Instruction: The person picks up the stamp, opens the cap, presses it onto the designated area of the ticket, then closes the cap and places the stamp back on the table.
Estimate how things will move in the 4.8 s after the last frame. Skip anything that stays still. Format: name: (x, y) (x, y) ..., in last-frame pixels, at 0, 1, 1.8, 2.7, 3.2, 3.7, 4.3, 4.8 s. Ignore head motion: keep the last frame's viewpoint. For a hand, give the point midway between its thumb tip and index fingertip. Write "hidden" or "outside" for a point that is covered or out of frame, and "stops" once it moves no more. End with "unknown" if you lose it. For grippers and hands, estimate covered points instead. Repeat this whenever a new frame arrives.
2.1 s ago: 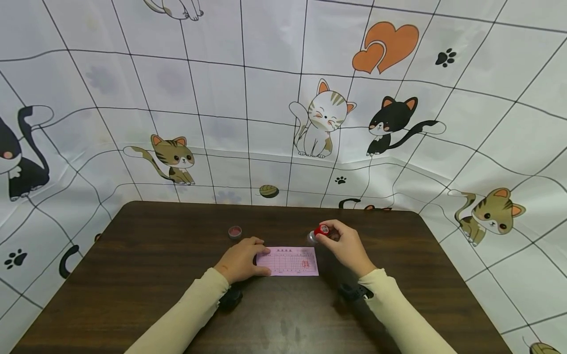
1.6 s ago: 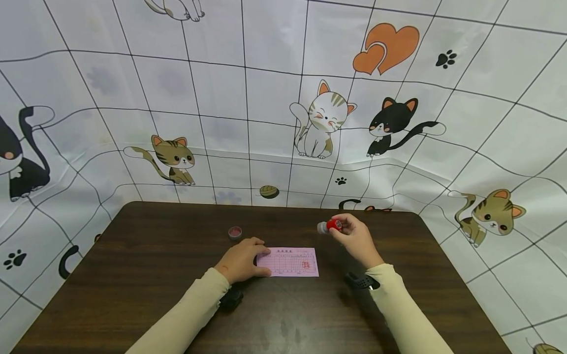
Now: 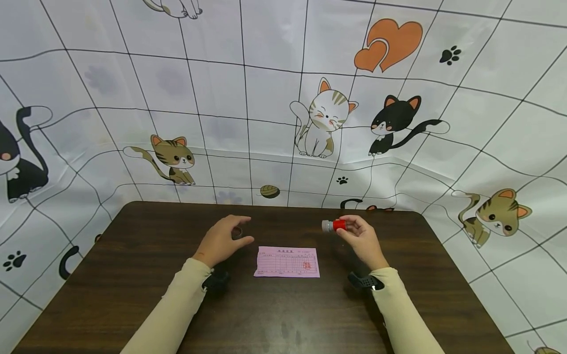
red and gray stamp: (334, 225) (333, 225) (332, 226) (333, 226) (331, 225) (327, 226) (318, 227) (311, 225)
round gray stamp cap: (236, 233) (236, 233) (235, 233) (236, 231) (239, 226) (246, 223) (258, 222) (268, 225)
left hand: (248, 229) (230, 227) (232, 232) (234, 232) (237, 227) (245, 225) (258, 220) (267, 225)
right hand: (334, 224) (334, 225) (333, 225) (333, 225) (332, 225) (328, 225) (320, 225) (312, 225)

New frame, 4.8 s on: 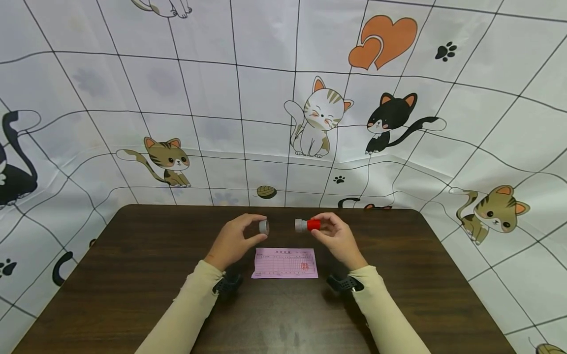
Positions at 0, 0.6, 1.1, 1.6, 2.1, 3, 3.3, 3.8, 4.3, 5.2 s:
red and gray stamp: (308, 225) (296, 230) (294, 231) (295, 234) (295, 234) (295, 236) (295, 237) (299, 233) (313, 227) (327, 225)
round gray stamp cap: (264, 226) (273, 232) (275, 232) (278, 235) (279, 234) (280, 237) (280, 237) (284, 234) (300, 226) (316, 225)
left hand: (263, 226) (273, 231) (275, 234) (277, 236) (278, 236) (279, 238) (279, 238) (273, 234) (263, 242) (260, 257)
right hand: (309, 225) (298, 230) (295, 232) (293, 234) (292, 237) (290, 239) (290, 240) (295, 235) (311, 228) (325, 225)

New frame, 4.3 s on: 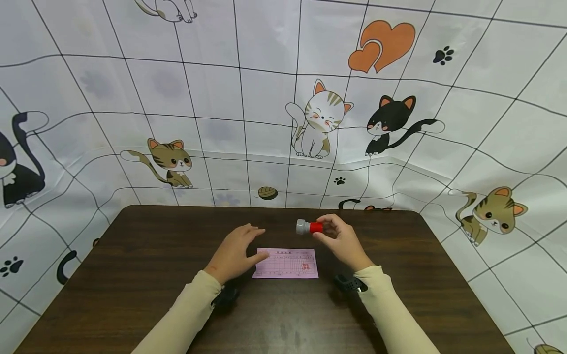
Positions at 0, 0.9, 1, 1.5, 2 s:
red and gray stamp: (314, 227) (328, 225) (329, 224) (332, 222) hidden
round gray stamp cap: (300, 226) (317, 225) (318, 225) (322, 224) hidden
left hand: (264, 242) (261, 257) (261, 258) unknown
right hand: (311, 229) (326, 226) (326, 225) (329, 219) unknown

